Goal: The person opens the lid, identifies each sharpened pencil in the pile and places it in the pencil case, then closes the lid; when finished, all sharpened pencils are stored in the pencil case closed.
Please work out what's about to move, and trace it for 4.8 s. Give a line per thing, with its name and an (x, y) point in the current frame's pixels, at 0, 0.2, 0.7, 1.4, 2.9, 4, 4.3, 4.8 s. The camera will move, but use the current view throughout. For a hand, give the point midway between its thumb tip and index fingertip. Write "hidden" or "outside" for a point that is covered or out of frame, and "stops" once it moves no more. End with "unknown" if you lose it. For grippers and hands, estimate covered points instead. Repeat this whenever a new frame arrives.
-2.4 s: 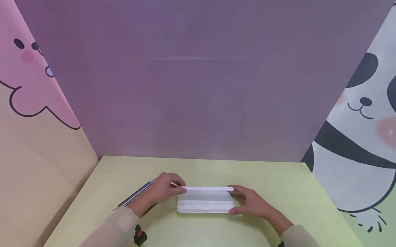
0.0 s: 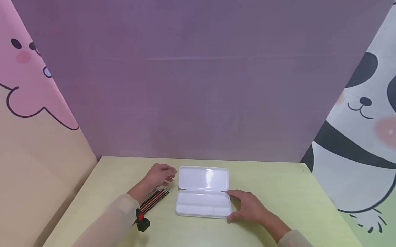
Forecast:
black pencil: hidden hidden (136, 194) (136, 194) (148, 187) (199, 197) (203, 200) (205, 203)
left hand: (184, 170) (177, 175) (154, 181) (148, 186) (167, 179) (211, 194) (214, 197) (216, 199)

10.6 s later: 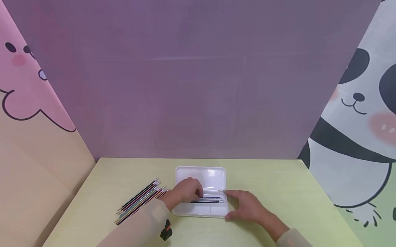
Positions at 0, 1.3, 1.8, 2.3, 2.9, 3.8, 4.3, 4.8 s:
left hand: (207, 196) (204, 190) (180, 183) (156, 183) (152, 188) stops

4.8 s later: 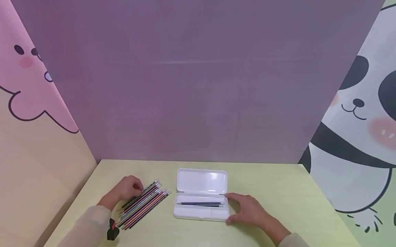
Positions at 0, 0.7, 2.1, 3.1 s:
dark green pencil: (137, 196) (159, 184) (201, 200) (202, 202)
left hand: (152, 189) (174, 179) (210, 197) (209, 198)

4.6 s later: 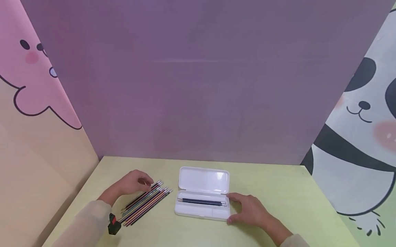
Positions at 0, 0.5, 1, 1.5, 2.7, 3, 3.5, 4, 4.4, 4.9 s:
dark striped pencil: (141, 196) (141, 196) (141, 196) (142, 192) (162, 185) (179, 186) (201, 190) (202, 197) stops
left hand: (162, 184) (152, 189) (152, 189) (152, 190) (170, 183) (185, 185) (206, 189) (207, 195) stops

